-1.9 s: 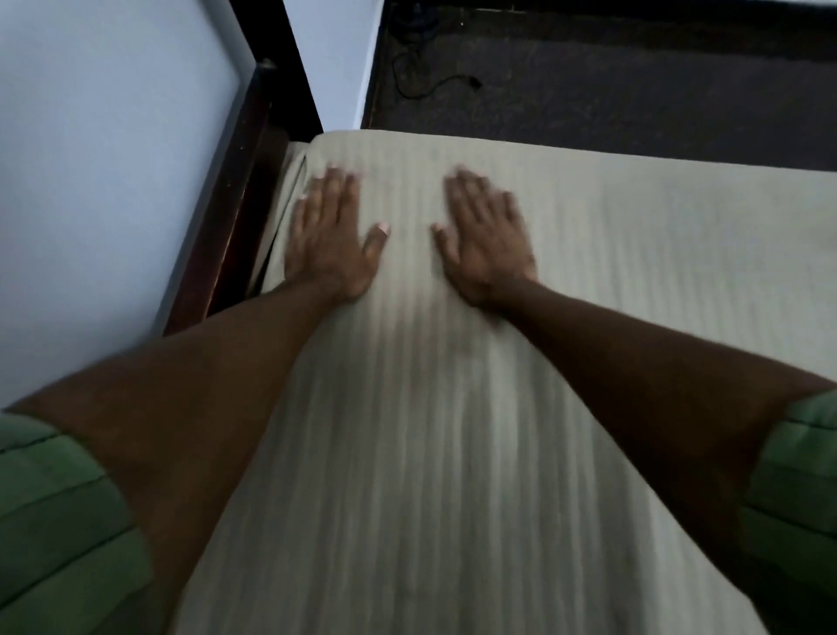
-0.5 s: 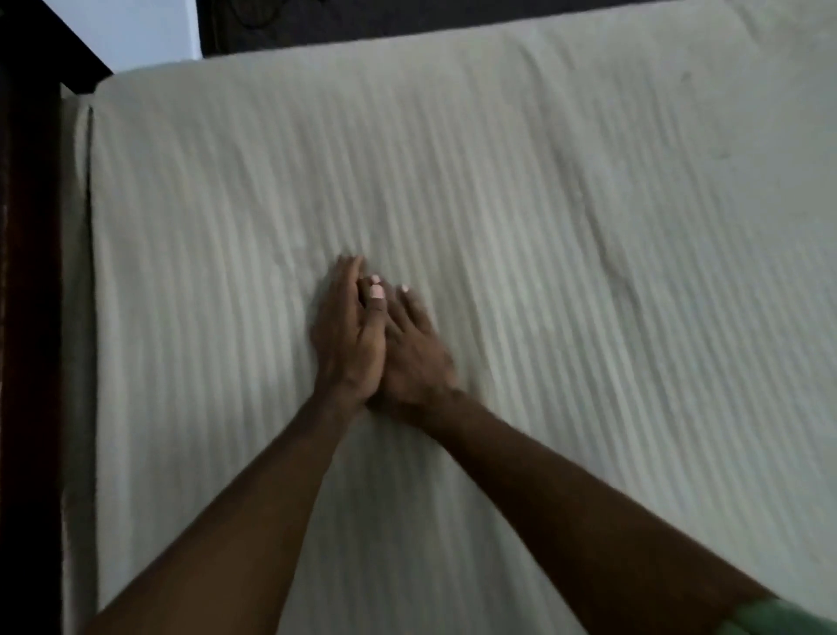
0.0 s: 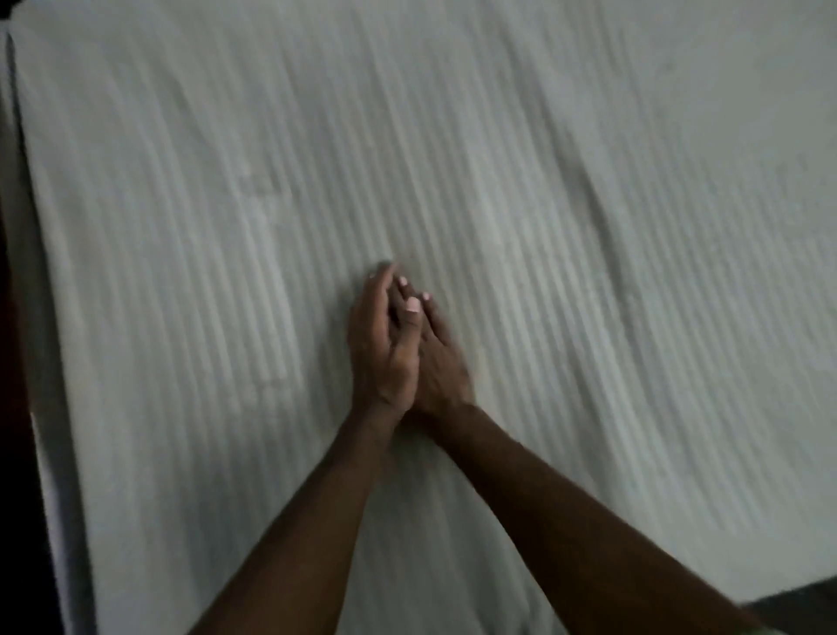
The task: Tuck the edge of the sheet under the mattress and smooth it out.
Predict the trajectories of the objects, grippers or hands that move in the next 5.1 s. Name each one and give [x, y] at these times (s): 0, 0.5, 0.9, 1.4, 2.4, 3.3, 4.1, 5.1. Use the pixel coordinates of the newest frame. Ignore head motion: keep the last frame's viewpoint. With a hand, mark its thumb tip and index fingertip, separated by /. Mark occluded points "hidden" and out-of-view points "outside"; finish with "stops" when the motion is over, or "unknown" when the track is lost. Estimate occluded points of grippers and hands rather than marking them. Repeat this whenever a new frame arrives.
beige striped bed sheet: [562, 249] [570, 293] [579, 342] [612, 385] [704, 366] [785, 348] [790, 338] [802, 287]
left hand: [413, 300]/[398, 269] [419, 402]/[401, 360] [472, 484]/[451, 443] [505, 551]/[467, 513] [775, 559]/[756, 528] outside outside [784, 387]/[743, 341]
right hand: [372, 354]/[377, 296] [416, 449]/[424, 389] [591, 464]/[615, 417] [697, 568]/[706, 509] [789, 560]/[783, 501] outside outside [715, 415]/[728, 352]

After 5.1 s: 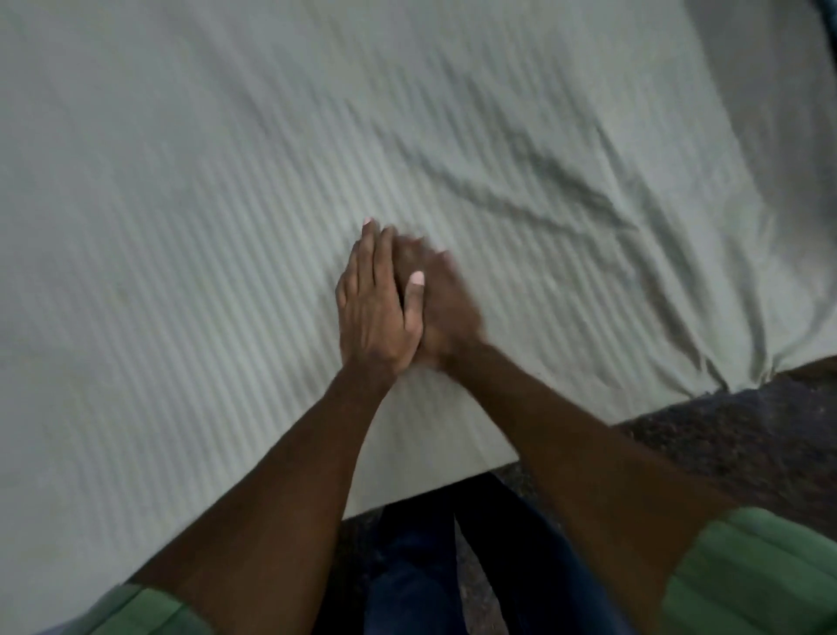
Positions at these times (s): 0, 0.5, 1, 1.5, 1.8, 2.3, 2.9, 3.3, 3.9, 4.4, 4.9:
beige striped bed sheet: [432, 170] [405, 87] [377, 116] [375, 126] [392, 169] [410, 137] [433, 96] [424, 85] [458, 97] [511, 97] [496, 19]
left hand: [413, 272]/[383, 232] [342, 152]/[315, 115] [299, 102]/[278, 65] [232, 11]/outside outside outside outside outside outside outside outside/[541, 25]
right hand: [382, 307]/[394, 246] [364, 168]/[381, 117] [391, 44]/outside outside [235, 7]/outside unknown

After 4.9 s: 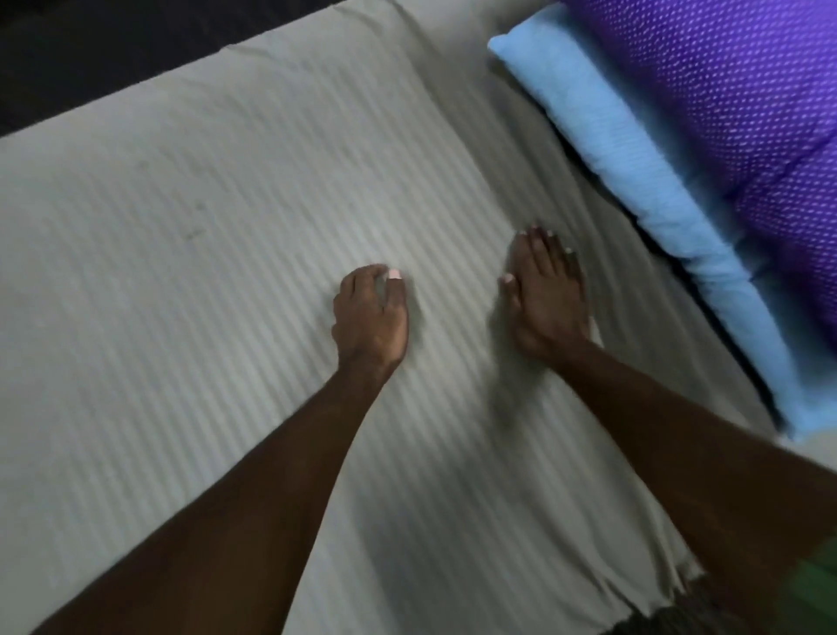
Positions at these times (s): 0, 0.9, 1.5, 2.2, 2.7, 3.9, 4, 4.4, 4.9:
beige striped bed sheet: [340, 288] [352, 298] [394, 340] [433, 346] [462, 368] [363, 332] stops
purple dotted pillow: [752, 105] [752, 105] [752, 105] [752, 105] [752, 105] [752, 105] [752, 105] [752, 105] [784, 106]
light blue pillow: [667, 196] [667, 196] [667, 196] [667, 196] [667, 196] [667, 196] [667, 196] [667, 196] outside
left hand: [390, 270]/[389, 279] [522, 461]/[512, 445] [644, 604]/[640, 564] [673, 591]/[649, 551] [762, 567]/[737, 524] outside outside outside outside/[791, 45]
right hand: [516, 272]/[529, 232] [500, 556]/[496, 493] [760, 539]/[752, 563] [835, 499]/[814, 531] outside outside outside outside outside

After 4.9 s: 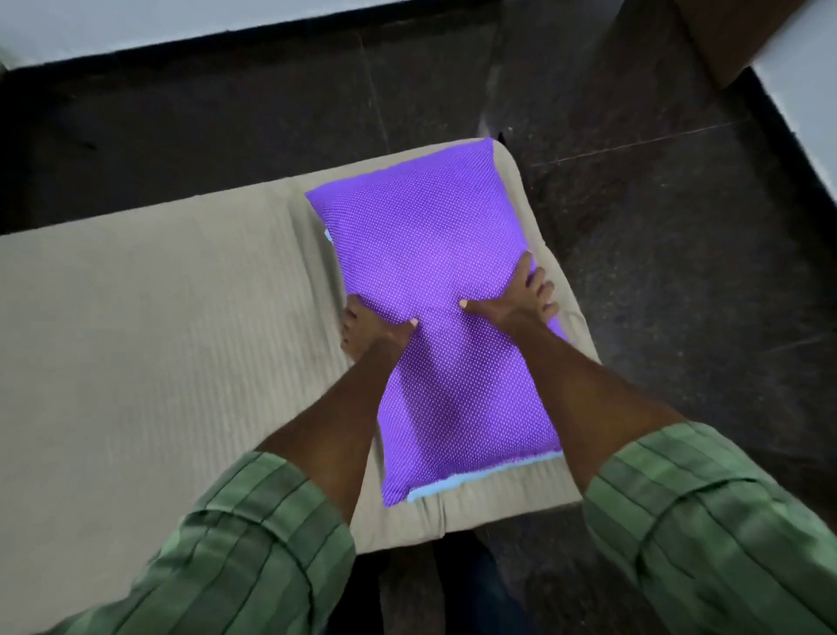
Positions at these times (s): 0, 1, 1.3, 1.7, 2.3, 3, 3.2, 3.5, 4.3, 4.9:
beige striped bed sheet: [222, 367] [222, 367] [222, 367] [222, 367] [397, 336] [441, 375] [440, 373] [440, 385] [435, 371] [425, 364]
purple dotted pillow: [439, 308] [382, 325] [249, 343] [221, 355] [199, 379] stops
light blue pillow: [458, 481] [267, 258] [289, 512] [282, 509] [310, 419] stops
left hand: [421, 320]/[357, 303] [335, 353]/[313, 339] [172, 394]/[119, 391] [162, 455]/[141, 414] [385, 498]/[392, 480] [444, 524]/[441, 507] [452, 535]/[442, 506] [482, 538]/[476, 507] [467, 524]/[466, 502] [442, 491]/[437, 465]
right hand: [459, 303]/[530, 256] [384, 336]/[453, 304] [226, 393]/[299, 342] [195, 432]/[208, 385] [400, 489]/[408, 454] [496, 491]/[510, 504] [503, 482]/[506, 504] [517, 490]/[509, 507] [476, 492]/[470, 469] [429, 489]/[428, 453]

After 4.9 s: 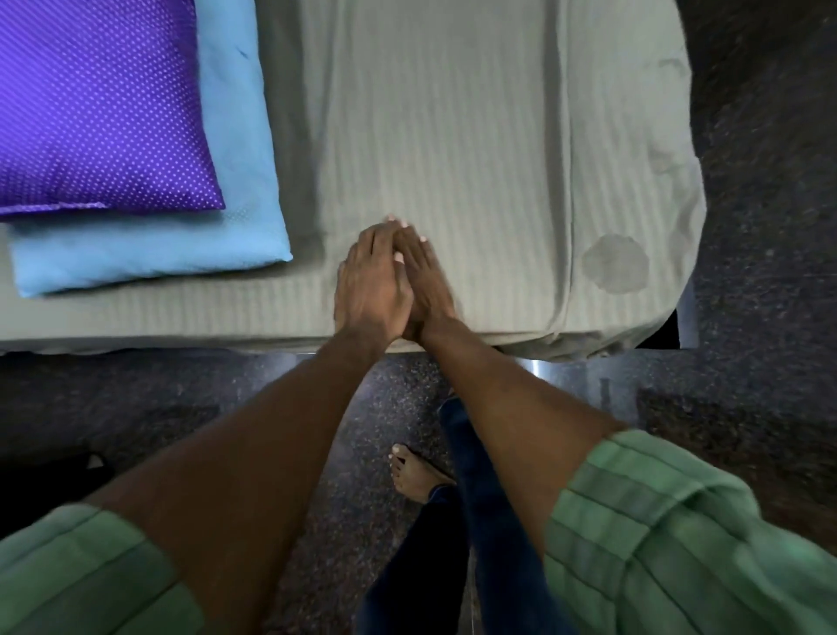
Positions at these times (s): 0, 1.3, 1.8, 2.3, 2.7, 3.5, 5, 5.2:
beige striped bed sheet: [418, 144] [441, 122] [403, 154] [397, 167] [437, 79] [409, 114] [373, 21] [379, 33]
left hand: [390, 258]/[393, 228] [312, 47]/[298, 41] [296, 31]/[285, 32] [286, 3]/[268, 8] outside outside outside outside
right hand: [378, 276]/[387, 227] [314, 106]/[318, 90] [406, 19]/outside outside outside outside outside outside

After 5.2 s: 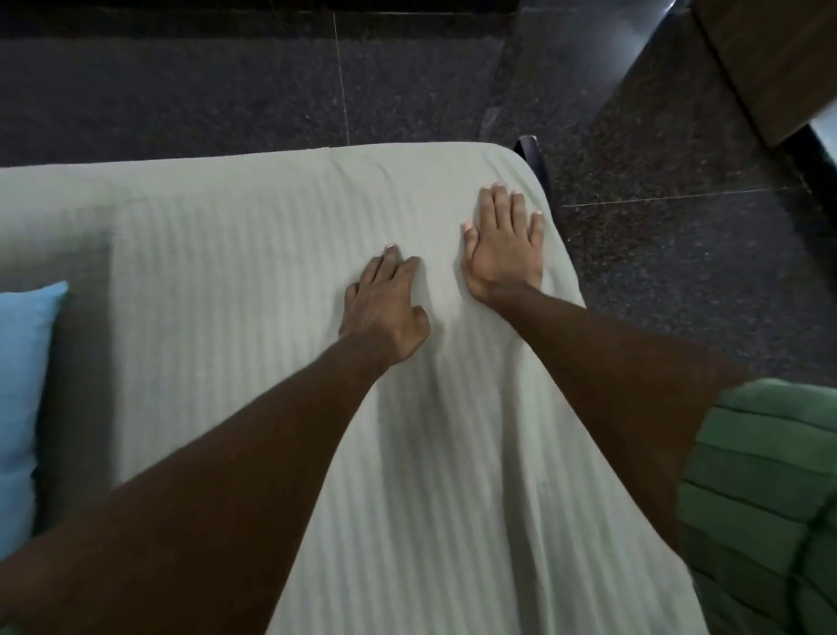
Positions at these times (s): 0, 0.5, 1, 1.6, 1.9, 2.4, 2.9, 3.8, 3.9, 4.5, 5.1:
beige striped bed sheet: [288, 327] [303, 336] [312, 370] [329, 448] [354, 478] [387, 510] [374, 532] outside outside outside outside
left hand: [417, 308]/[410, 252] [477, 291]/[461, 245] [463, 337]/[468, 294] [514, 462]/[500, 402] [561, 522]/[537, 455] [575, 540]/[557, 476] [563, 629]/[557, 562] outside outside outside outside
right hand: [470, 225]/[489, 191] [565, 210]/[577, 210] [486, 351]/[492, 299] [596, 418]/[620, 406] [660, 463]/[659, 476] [626, 570]/[658, 551] [693, 610]/[686, 630] outside outside outside outside

